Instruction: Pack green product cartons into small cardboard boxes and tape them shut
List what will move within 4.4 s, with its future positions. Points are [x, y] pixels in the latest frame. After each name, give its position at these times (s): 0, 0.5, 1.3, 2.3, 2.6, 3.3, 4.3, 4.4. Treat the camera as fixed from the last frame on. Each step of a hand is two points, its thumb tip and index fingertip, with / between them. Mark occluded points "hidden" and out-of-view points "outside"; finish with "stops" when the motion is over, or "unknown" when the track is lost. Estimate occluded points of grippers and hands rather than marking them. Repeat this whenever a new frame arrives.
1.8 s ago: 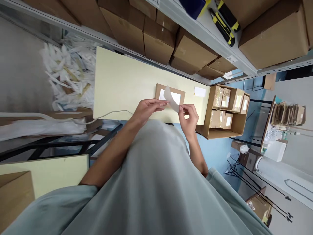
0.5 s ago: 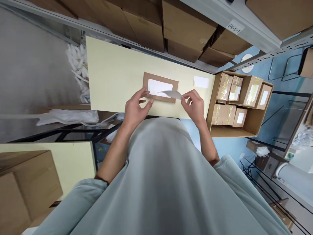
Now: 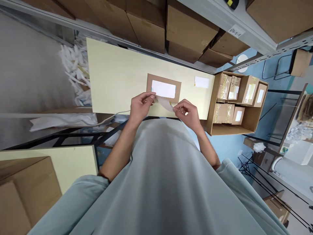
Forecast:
white adhesive label: [165, 103] [164, 96] [164, 91] stops
left hand: [157, 95]/[155, 95] [153, 92]/[149, 93] [154, 89]/[151, 89] [154, 88]/[152, 88] [153, 89]/[151, 88] [156, 94]/[151, 89] [163, 93]/[159, 80] [165, 94]/[163, 83]
right hand: [172, 108]/[174, 111] [176, 97]/[178, 101] [173, 92]/[175, 95] [173, 91]/[174, 95] [173, 91]/[174, 95] [173, 93]/[174, 96] [168, 94]/[170, 85] [165, 93]/[167, 84]

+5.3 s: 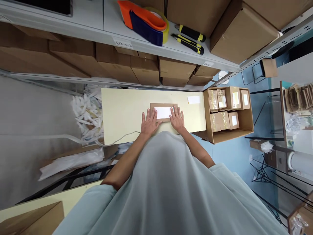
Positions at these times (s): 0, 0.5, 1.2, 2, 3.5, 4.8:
white adhesive label: [164, 113] [165, 112] [170, 109] hidden hidden hidden
small taped cardboard box: [164, 112] [164, 112] [168, 114] [200, 123] [209, 126] [208, 122]
left hand: [162, 120]/[158, 109] [160, 117]/[157, 108] [158, 123]/[154, 115] [195, 118]/[192, 113] [208, 120]/[206, 115] [208, 119]/[206, 112]
right hand: [170, 115]/[171, 108] [170, 116]/[174, 108] [178, 124]/[181, 119] [207, 132]/[205, 128] [211, 131]/[209, 131] unknown

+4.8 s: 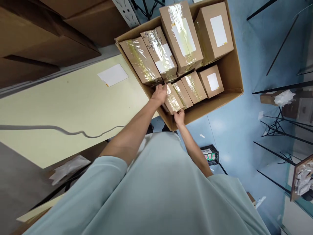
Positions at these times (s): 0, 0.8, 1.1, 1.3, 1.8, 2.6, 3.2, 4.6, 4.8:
small taped cardboard box: [172, 99] [165, 101] [165, 101] [165, 101] hidden hidden hidden hidden hidden
left hand: [168, 95]/[166, 84] [153, 112]/[156, 110] [108, 135]/[114, 132] [74, 166]/[79, 160] outside outside [196, 228]/[194, 222] outside outside

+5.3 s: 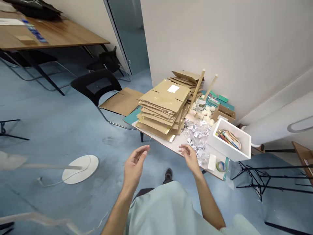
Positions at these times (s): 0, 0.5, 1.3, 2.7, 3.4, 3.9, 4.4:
thick bundle of flattened boxes with white label: [165, 99] [165, 99] [165, 93] [174, 83] [163, 95] [175, 82] [169, 100]
small bunch of flattened taped boxes: hidden hidden hidden hidden hidden [153, 97] [142, 98]
left hand: [147, 150]/[147, 147] [142, 105]/[140, 105] [142, 96]/[146, 99] [141, 101]/[143, 101] [140, 99]/[142, 99] [140, 107]/[141, 102] [141, 102]/[142, 103]
right hand: [181, 147]/[180, 145] [166, 106]/[169, 107] [151, 102]/[158, 98] [166, 90]/[170, 86] [153, 107]/[156, 100] [167, 93]/[167, 83] [163, 108]/[161, 102]

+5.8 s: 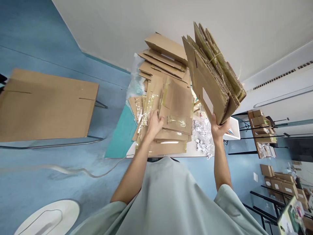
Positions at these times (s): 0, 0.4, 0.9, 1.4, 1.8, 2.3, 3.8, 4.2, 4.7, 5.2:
thick bundle of flattened boxes with white label: [213, 75] [203, 79] [207, 77] [209, 78] [223, 71] [203, 82] [167, 97] [169, 90] hidden hidden
small bunch of flattened taped boxes: [176, 106] [176, 106] [178, 107] [179, 109] [187, 98] [167, 115] [18, 100] [104, 177] hidden hidden
left hand: [164, 117]/[161, 111] [165, 118]/[163, 115] [170, 120]/[168, 115] [171, 122]/[169, 117] [181, 125]/[180, 118] [156, 128]/[149, 126] [91, 142]/[30, 161] [118, 234]/outside unknown
right hand: [212, 115]/[219, 112] [207, 114]/[213, 110] [208, 111]/[214, 110] [209, 113]/[215, 110] [215, 114]/[226, 110] [206, 117]/[212, 112] [174, 115]/[166, 111] [151, 116]/[142, 126] outside unknown

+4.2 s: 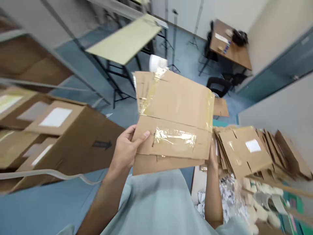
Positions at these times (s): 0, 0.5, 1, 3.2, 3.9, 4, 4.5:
small bunch of flattened taped boxes: [174, 123] outside hidden hidden hidden hidden hidden
right hand: [211, 139]/[203, 136] outside unknown

